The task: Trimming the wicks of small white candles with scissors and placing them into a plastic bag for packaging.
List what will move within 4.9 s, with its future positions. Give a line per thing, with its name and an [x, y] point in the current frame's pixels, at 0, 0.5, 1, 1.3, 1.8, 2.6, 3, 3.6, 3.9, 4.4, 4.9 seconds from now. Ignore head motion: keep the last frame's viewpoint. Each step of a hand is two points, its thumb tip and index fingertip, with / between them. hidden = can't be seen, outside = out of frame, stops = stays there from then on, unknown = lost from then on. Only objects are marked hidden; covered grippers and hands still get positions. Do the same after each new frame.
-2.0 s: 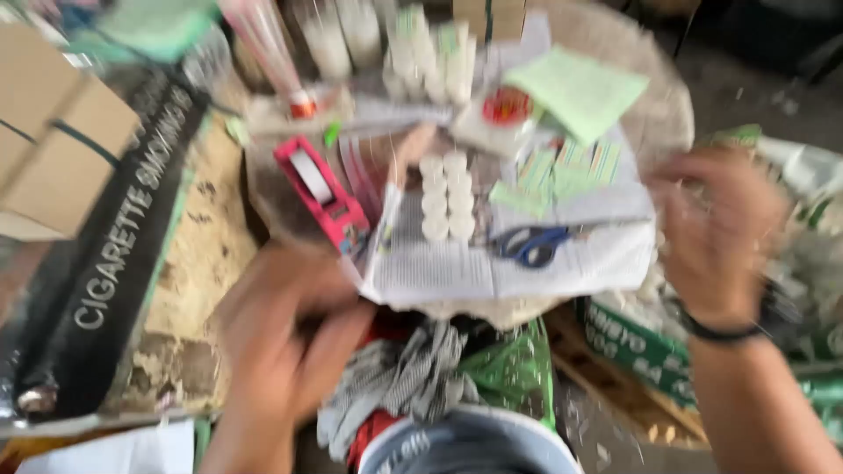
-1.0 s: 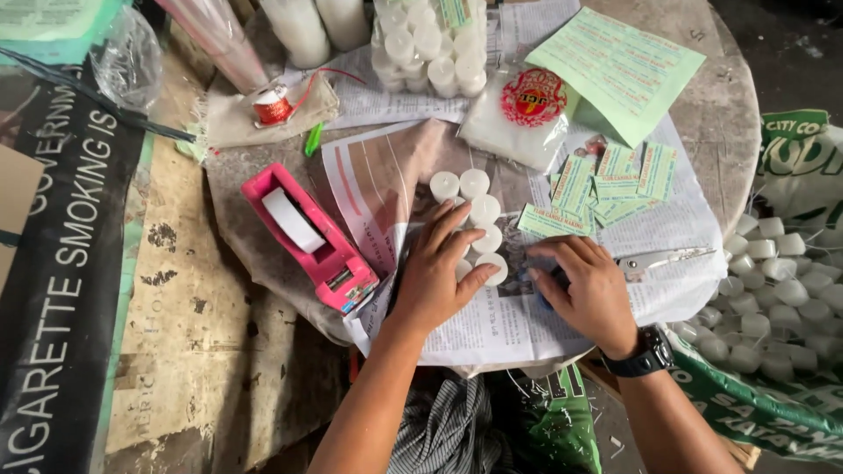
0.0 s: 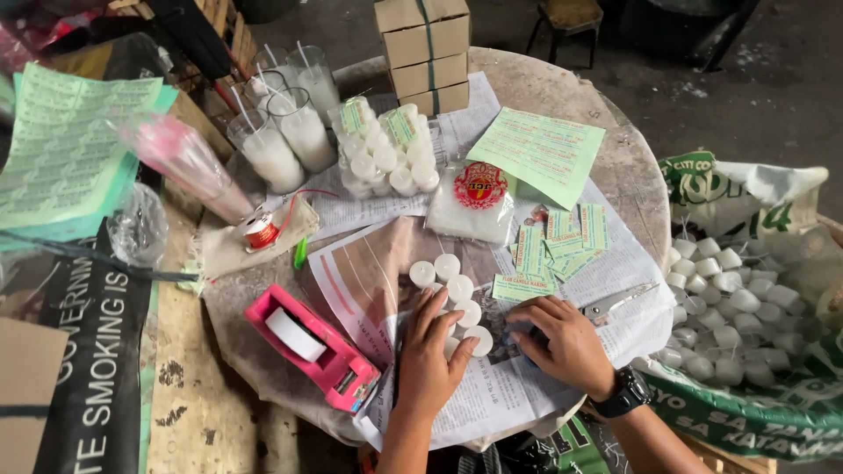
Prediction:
left hand: [475, 337]/[462, 317] [475, 325]/[466, 307] [489, 320]/[469, 293] [487, 321]/[472, 297] [478, 328]/[471, 311] [474, 332]/[470, 317] [470, 329]/[469, 318] [475, 331]/[470, 318] [482, 336]/[475, 324] [487, 336]/[480, 326] [487, 367]/[479, 360]
right hand: [511, 333]/[507, 321] [514, 320]/[513, 314] [526, 322]/[523, 317] [534, 317]/[530, 318] [538, 323]/[533, 321] [550, 326]/[541, 330] [555, 327]/[544, 329] [552, 329]/[543, 332] [543, 338]/[540, 340] [535, 341]/[536, 336] [547, 334]/[544, 337]

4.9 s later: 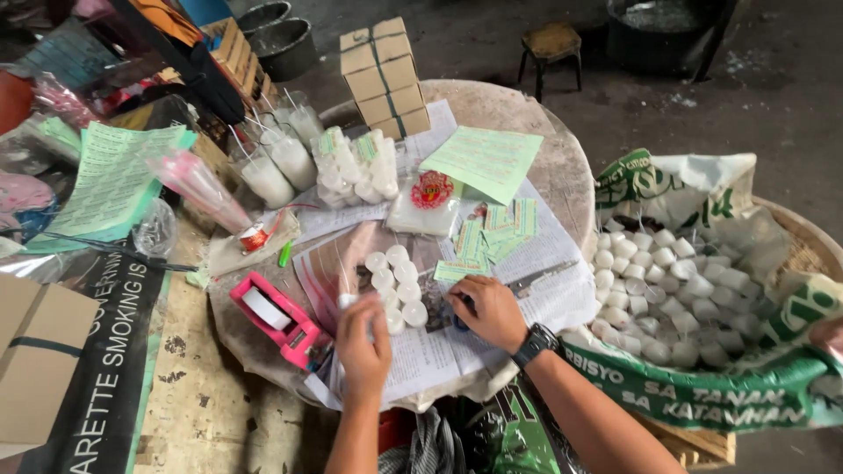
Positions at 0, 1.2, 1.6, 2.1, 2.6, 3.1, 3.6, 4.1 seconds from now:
blue-handled scissors: [516, 286] [517, 285] [512, 280] [465, 355] [539, 455] [560, 437] [553, 435] [558, 445]
small white candle: hidden hidden [698, 278] [672, 375] [636, 407] [611, 419] [603, 421] [607, 415]
left hand: [383, 311]/[382, 309] [483, 312]/[489, 293] [489, 312]/[490, 281] [487, 401]/[496, 381] outside/[519, 449] outside/[537, 436] [545, 468]/[534, 451] outside/[531, 441]
right hand: [451, 295]/[453, 300] [709, 285]/[708, 276] [685, 285]/[708, 282] [676, 395]/[665, 372] [639, 424]/[630, 394] [609, 438]/[608, 406] [602, 440]/[599, 410] [639, 443]/[591, 389]

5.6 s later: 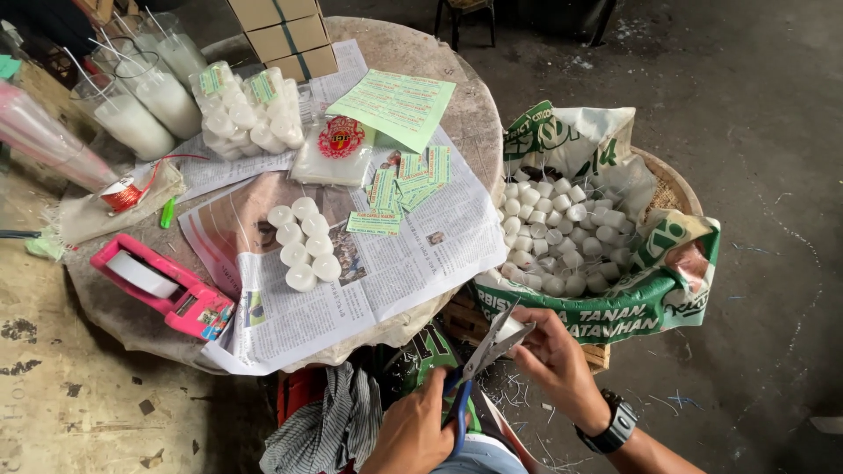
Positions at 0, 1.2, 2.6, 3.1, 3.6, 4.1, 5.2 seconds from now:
blue-handled scissors: [472, 369] [476, 369] [437, 244] stops
small white candle: [512, 332] [518, 336] [470, 364] [414, 381] [438, 371] [435, 382] [434, 379]
grey striped cloth: [329, 421] [329, 421] [336, 426] outside outside outside outside
left hand: [464, 412]/[448, 382] [469, 414]/[455, 390] [339, 416]/[316, 409] [324, 433]/[328, 413] [391, 386]/[373, 373] [406, 394]/[394, 387] [394, 396]/[384, 394]
right hand: [514, 348]/[514, 321] [516, 350]/[529, 330] [472, 378]/[460, 355] [412, 403]/[404, 375] [439, 393]/[430, 366] [435, 401]/[422, 376] [438, 392]/[420, 373]

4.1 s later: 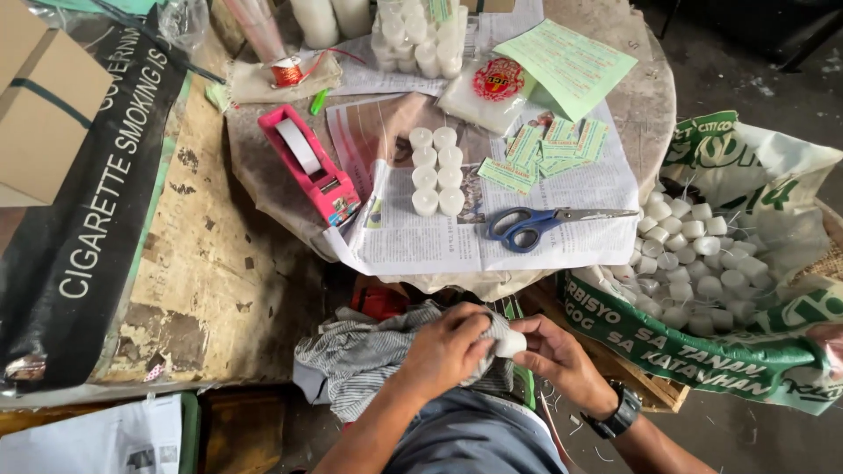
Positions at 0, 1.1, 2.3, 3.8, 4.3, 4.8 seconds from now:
small white candle: [510, 342] [513, 339] [503, 329] [417, 227] stops
grey striped cloth: [382, 355] [379, 350] [390, 350] [377, 339] [484, 334] [487, 334]
left hand: [491, 340]/[484, 329] [485, 337]/[478, 331] [481, 337]/[476, 323] [456, 356]/[454, 342] [444, 346]/[439, 332] [520, 271]/[534, 272]
right hand: [517, 357]/[509, 330] [528, 350]/[512, 326] [506, 348]/[507, 317] [417, 235]/[427, 215] [768, 202]/[763, 225] [766, 253]/[778, 252]

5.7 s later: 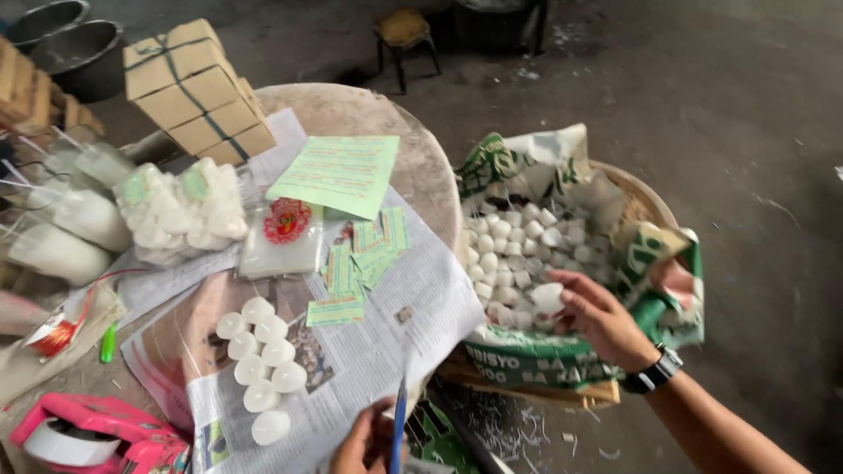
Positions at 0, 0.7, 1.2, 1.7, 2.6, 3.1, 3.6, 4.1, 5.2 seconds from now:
blue-handled scissors: [400, 402] [448, 461] [454, 453] [452, 449] [399, 424] [378, 347] [384, 321] [378, 330] [378, 330]
small white candle: [548, 298] [505, 406] [494, 424] [486, 431] [484, 424] [496, 417] [410, 393] [300, 407] [290, 396]
left hand: [372, 409]/[390, 399] outside outside outside outside/[375, 454] [357, 402]/[358, 374] [377, 378]/[354, 359] outside [244, 454]/[216, 432]
right hand: [565, 296]/[549, 277] [526, 435]/[495, 398] [501, 446]/[478, 411] [494, 448]/[485, 430] [496, 444]/[472, 417] [491, 437]/[473, 416] [391, 440]/[374, 408] [294, 434]/[270, 420] [280, 372]/[276, 347]

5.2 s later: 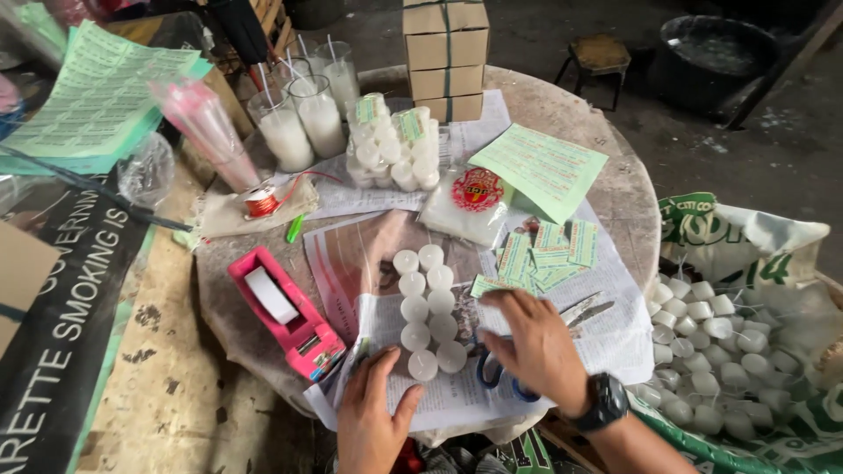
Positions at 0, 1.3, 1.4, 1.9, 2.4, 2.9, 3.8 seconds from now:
right hand: [481, 328]/[483, 303] [473, 201]/[472, 201] [476, 199]/[474, 200] [479, 195]/[480, 198] [480, 197]/[481, 199] [474, 197]/[474, 192] [474, 207]/[472, 198]

